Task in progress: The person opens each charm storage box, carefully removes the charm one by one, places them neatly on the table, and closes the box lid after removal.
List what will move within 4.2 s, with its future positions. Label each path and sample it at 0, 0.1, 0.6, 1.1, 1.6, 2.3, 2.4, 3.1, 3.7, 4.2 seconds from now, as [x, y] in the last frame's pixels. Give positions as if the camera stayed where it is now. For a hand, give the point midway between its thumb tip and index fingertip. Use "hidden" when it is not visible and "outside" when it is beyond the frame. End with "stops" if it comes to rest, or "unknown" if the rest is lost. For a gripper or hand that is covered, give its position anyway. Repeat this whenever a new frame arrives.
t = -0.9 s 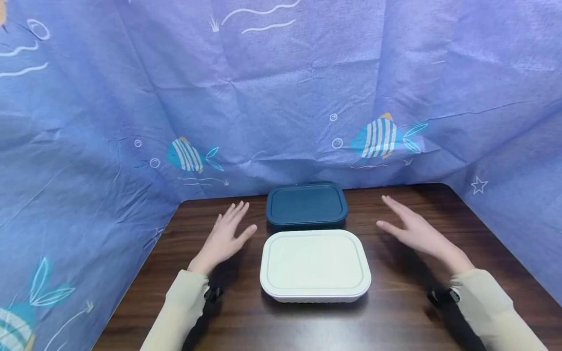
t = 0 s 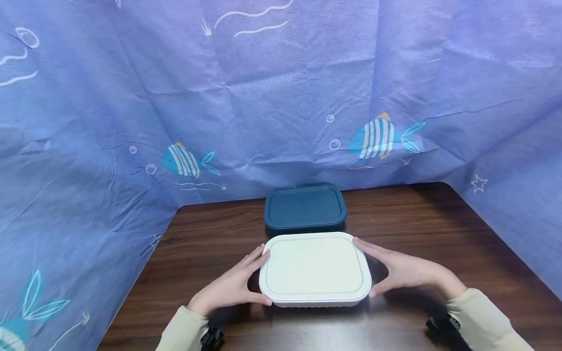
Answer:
white box lid: [315, 266] [314, 265] [314, 262] [311, 257] [312, 247] [321, 215] [322, 209] [340, 164] [373, 145] [394, 142]
left hand: [270, 277] [270, 276] [269, 273] [266, 266] [262, 251] [267, 219] [268, 213] [279, 168] [306, 140] [326, 141]
right hand: [363, 266] [362, 265] [360, 263] [361, 258] [363, 252] [374, 209] [378, 201] [398, 161] [427, 150] [454, 145]

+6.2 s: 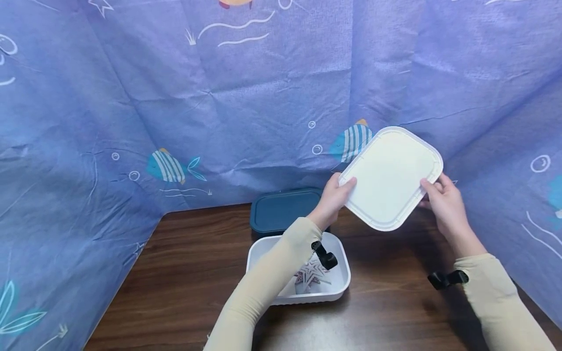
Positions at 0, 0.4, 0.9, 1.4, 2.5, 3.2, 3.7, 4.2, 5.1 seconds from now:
white box lid: [391, 178] [389, 182] [393, 200] [392, 214] [396, 239] [395, 244] [386, 232] [388, 228] [374, 213]
left hand: [357, 179] [361, 189] [380, 221] [377, 238] [386, 264] [398, 272] [421, 287] [401, 276] [402, 276]
right hand: [430, 172] [424, 176] [423, 182] [416, 194] [419, 223] [421, 229] [423, 233] [422, 228] [390, 229]

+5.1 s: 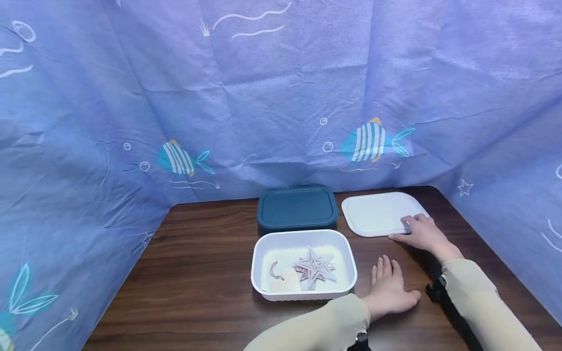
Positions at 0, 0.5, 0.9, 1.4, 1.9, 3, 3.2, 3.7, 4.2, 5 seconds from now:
left hand: [411, 279] [421, 281] [386, 240] [318, 194] [273, 194] [261, 222] stops
right hand: [400, 231] [398, 229] [393, 214] [361, 200] [338, 211] [331, 216] stops

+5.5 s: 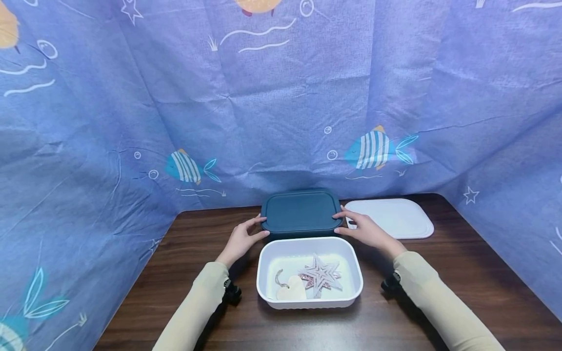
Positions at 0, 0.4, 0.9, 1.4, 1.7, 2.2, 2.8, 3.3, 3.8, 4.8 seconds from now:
dark teal box lid: [301, 211] [301, 210] [301, 209] [302, 210] [301, 206] [301, 205] [302, 192] [303, 181] [305, 179] [306, 184]
right hand: [334, 225] [334, 224] [334, 223] [334, 224] [334, 222] [334, 220] [337, 206] [344, 194] [348, 190] [353, 189]

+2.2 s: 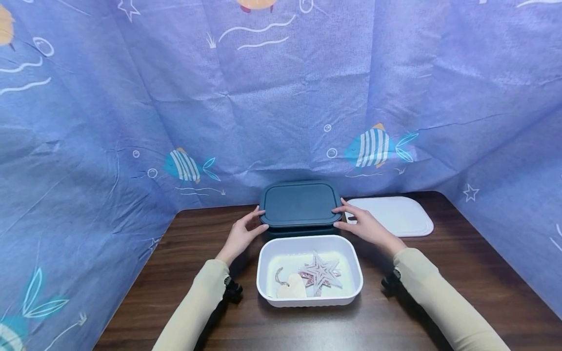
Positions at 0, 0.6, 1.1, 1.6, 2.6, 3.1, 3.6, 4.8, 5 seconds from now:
dark teal box lid: [300, 204] [301, 190] [302, 179] [304, 177] [305, 182] [304, 189] [304, 186] [307, 195] [308, 196]
left hand: [265, 219] [262, 207] [261, 198] [261, 198] [256, 191] [257, 191] [253, 187] [253, 180] [255, 181]
right hand: [334, 219] [337, 204] [344, 193] [348, 189] [353, 187] [351, 188] [356, 183] stops

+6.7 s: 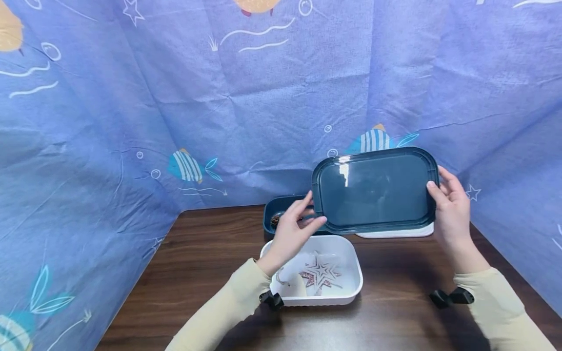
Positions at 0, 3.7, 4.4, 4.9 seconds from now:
dark teal box lid: [376, 191] [419, 263] stops
left hand: [319, 204] [396, 293] [395, 297] [394, 284]

